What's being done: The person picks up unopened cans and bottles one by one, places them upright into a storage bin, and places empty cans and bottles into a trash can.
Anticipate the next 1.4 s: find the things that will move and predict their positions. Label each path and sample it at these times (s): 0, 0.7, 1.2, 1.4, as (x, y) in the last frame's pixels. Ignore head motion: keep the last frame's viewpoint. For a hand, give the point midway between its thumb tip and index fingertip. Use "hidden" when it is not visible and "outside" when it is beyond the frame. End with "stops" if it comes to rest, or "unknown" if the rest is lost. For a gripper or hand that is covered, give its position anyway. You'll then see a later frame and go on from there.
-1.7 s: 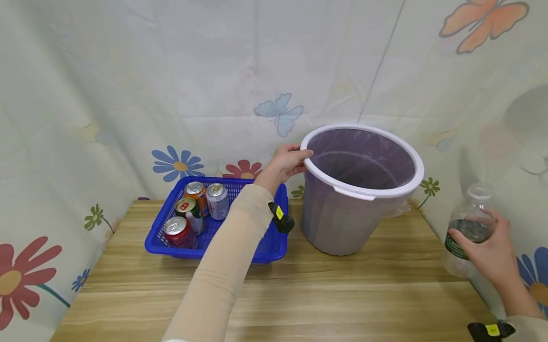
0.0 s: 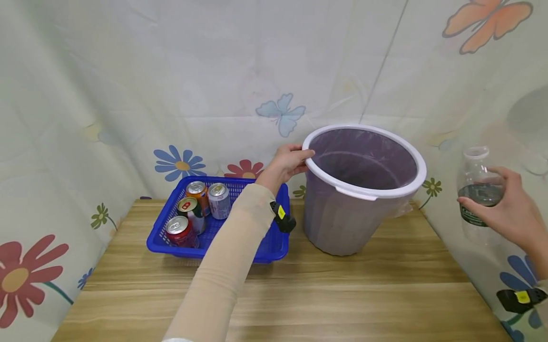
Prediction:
clear plastic bottle with green label: (479, 195) (480, 178) (476, 166) (477, 162)
right hand: (475, 184) (473, 165) (468, 154) (467, 149)

